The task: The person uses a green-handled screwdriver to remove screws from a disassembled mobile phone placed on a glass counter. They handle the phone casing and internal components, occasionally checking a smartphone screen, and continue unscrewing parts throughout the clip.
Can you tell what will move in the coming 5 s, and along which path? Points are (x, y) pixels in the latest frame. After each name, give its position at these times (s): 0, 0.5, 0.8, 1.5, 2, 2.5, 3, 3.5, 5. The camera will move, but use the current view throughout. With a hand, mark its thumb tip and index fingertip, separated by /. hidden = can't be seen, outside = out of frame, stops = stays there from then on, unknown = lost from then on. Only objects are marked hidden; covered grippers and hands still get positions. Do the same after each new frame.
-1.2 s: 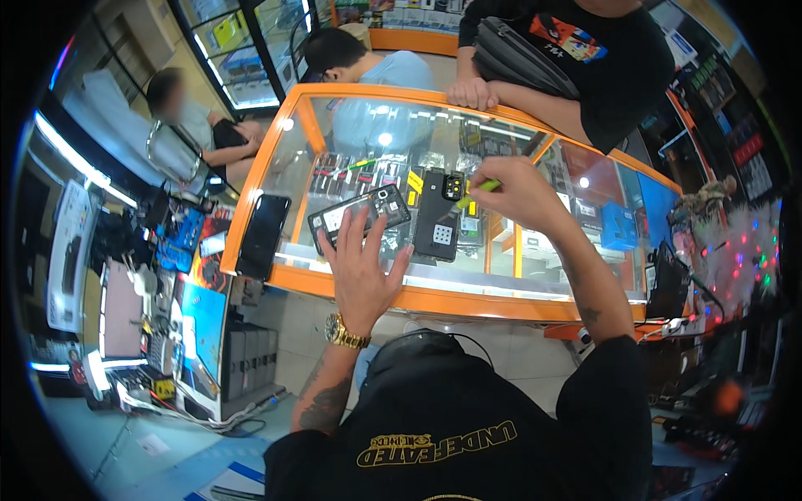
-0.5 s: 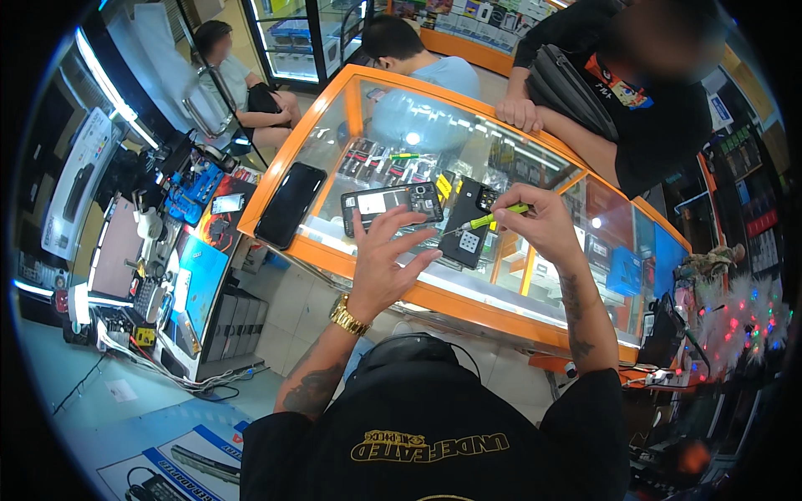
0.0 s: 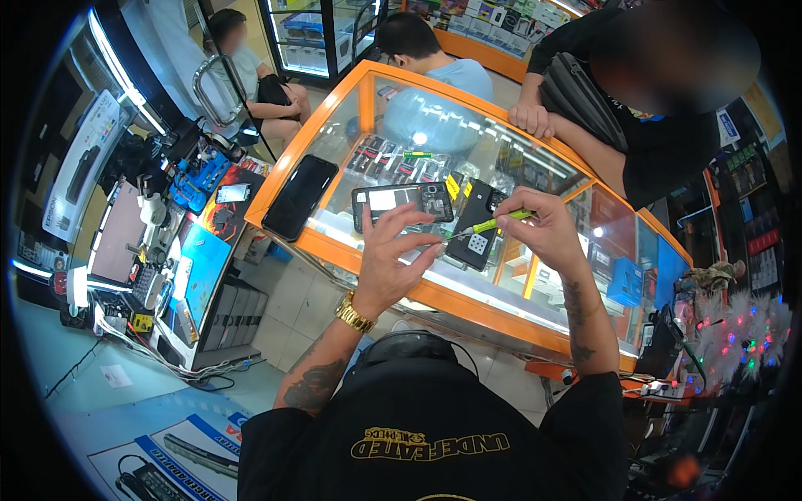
green-handled screwdriver: (491, 224) (492, 226) (490, 227) (490, 227) (489, 226) (495, 206) (479, 189) (478, 184) (465, 215)
right hand: (498, 222)/(497, 217) (498, 226)/(499, 219) (497, 229)/(498, 221) (499, 230)/(499, 223) (500, 231)/(500, 223) (504, 208)/(506, 202) (480, 195)/(483, 188) (472, 191)/(476, 183) (472, 217)/(473, 210)

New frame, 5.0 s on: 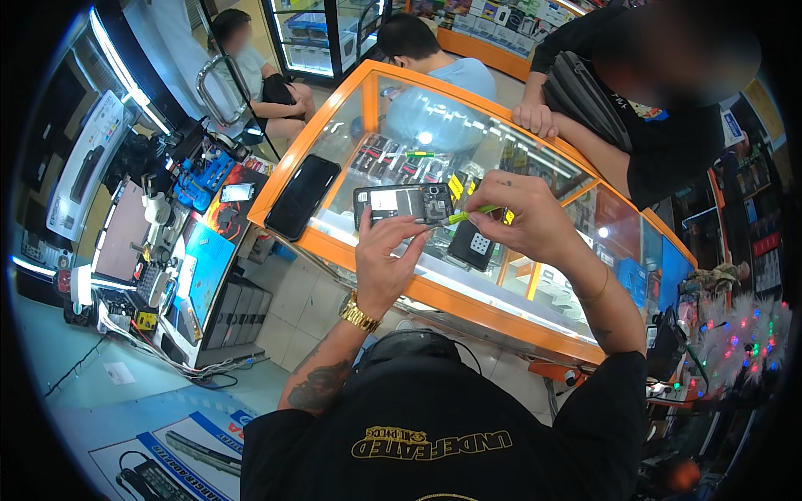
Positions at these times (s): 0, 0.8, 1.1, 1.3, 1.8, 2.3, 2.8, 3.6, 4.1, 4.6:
green-handled screwdriver: (466, 215) (487, 191) (486, 190) (486, 190) hidden hidden hidden (541, 273) stops
black phone back cover: (477, 232) (477, 232) (477, 232) (477, 232) (477, 232) (477, 232) (477, 232) (487, 222) (502, 238) (505, 265)
left hand: (425, 237)/(422, 232) (431, 242)/(423, 226) (431, 242)/(423, 226) (432, 242)/(424, 225) (427, 240)/(418, 226) (426, 238)/(418, 225) (428, 235)/(417, 223) (480, 251)/(470, 247) (476, 277)/(482, 256) (405, 237)/(408, 175)
right hand: (473, 217)/(474, 210) (483, 196)/(482, 187) (481, 198)/(481, 190) (480, 196)/(481, 188) (449, 187)/(449, 178) (439, 181)/(442, 170) (449, 173)/(454, 168) (537, 275)/(544, 264) (505, 243)/(487, 226) (541, 283)/(495, 241)

